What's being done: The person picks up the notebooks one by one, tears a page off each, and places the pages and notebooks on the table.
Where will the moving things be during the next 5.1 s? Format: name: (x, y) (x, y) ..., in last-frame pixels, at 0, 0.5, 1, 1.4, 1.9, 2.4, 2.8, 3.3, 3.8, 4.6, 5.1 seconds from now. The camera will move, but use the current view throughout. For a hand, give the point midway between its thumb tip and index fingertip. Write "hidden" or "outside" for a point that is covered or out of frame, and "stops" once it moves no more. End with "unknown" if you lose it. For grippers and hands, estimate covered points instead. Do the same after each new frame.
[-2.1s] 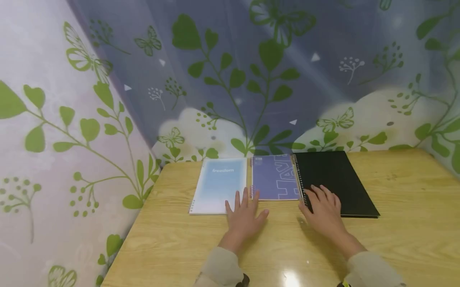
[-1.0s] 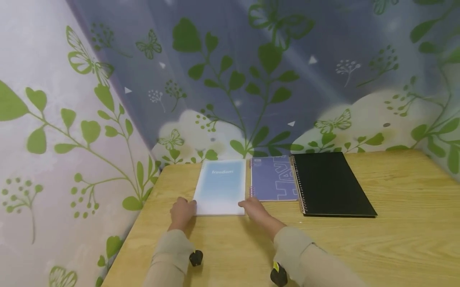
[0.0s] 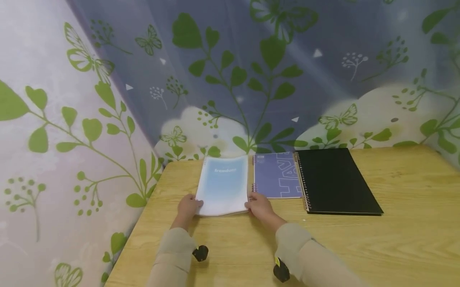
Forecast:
light blue "freedom" spiral notebook: (224, 185) (219, 202) (220, 216) (221, 218) (220, 219) (220, 218) (221, 218) (220, 219) (215, 220) stops
left hand: (200, 197) (193, 213) (192, 229) (195, 234) (198, 235) (223, 243) (221, 242) (213, 234) (168, 223) (142, 235) (145, 248)
right hand: (245, 199) (245, 221) (243, 233) (246, 245) (246, 240) (245, 233) (246, 231) (247, 234) (243, 244) stops

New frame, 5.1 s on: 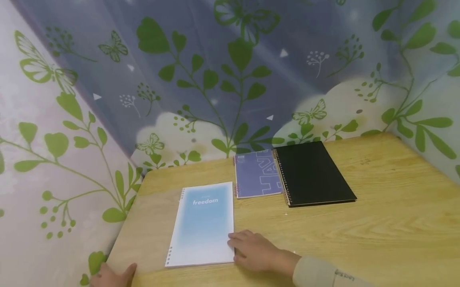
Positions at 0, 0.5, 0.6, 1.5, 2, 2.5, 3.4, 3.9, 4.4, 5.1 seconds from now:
light blue "freedom" spiral notebook: (195, 225) (195, 224) (195, 224) (195, 220) (196, 223) (189, 223) (174, 226) stops
left hand: (127, 263) (147, 239) (157, 233) (216, 236) (207, 240) (189, 235) (126, 250) (130, 264) (132, 248) (179, 214)
right hand: (230, 244) (229, 236) (229, 231) (239, 230) (232, 232) (231, 237) (233, 234) (230, 232) (230, 230) (231, 193)

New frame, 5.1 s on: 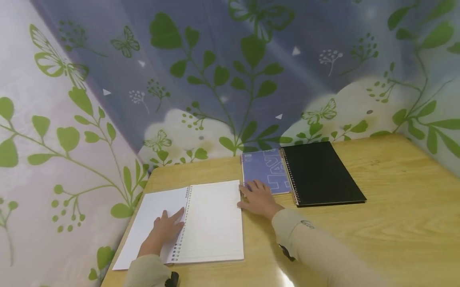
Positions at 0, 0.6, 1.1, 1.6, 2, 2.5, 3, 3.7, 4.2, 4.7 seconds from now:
left hand: (185, 211) (186, 212) (186, 212) (183, 205) (187, 197) (188, 198) stops

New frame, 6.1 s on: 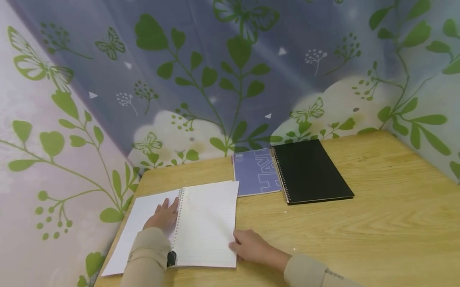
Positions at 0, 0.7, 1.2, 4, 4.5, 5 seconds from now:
white lined notebook page: (207, 225) (207, 227) (210, 227) hidden hidden (383, 161)
left hand: (178, 209) (180, 202) (179, 204) (122, 259) (119, 252) (116, 250)
right hand: (233, 241) (236, 241) (244, 228) unknown

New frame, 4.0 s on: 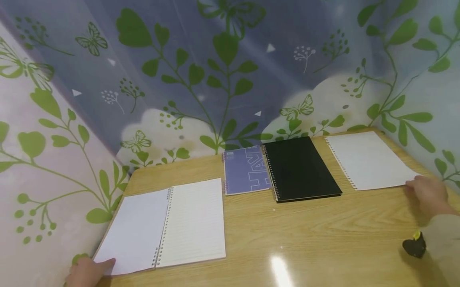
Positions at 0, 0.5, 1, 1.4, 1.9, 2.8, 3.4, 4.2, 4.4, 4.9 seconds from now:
light blue "freedom" spiral notebook: (165, 226) (165, 226) (165, 226) (165, 226) (164, 226) (167, 222) (180, 221) (184, 217) stops
left hand: (110, 260) (107, 253) (104, 251) (102, 248) (97, 246) (139, 227) (154, 230) (162, 230) (164, 230) (168, 232)

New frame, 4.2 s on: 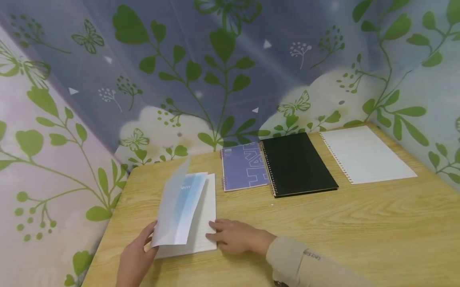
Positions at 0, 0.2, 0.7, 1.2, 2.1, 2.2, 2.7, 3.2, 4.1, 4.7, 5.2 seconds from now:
left hand: (161, 227) (163, 227) (167, 229) (171, 234) (177, 235) (178, 235) (179, 223) (210, 179) (226, 181) (229, 179) (225, 177)
right hand: (213, 234) (212, 234) (211, 234) (210, 234) (208, 232) (208, 232) (229, 208) (265, 171) (260, 178) (262, 177) (259, 174)

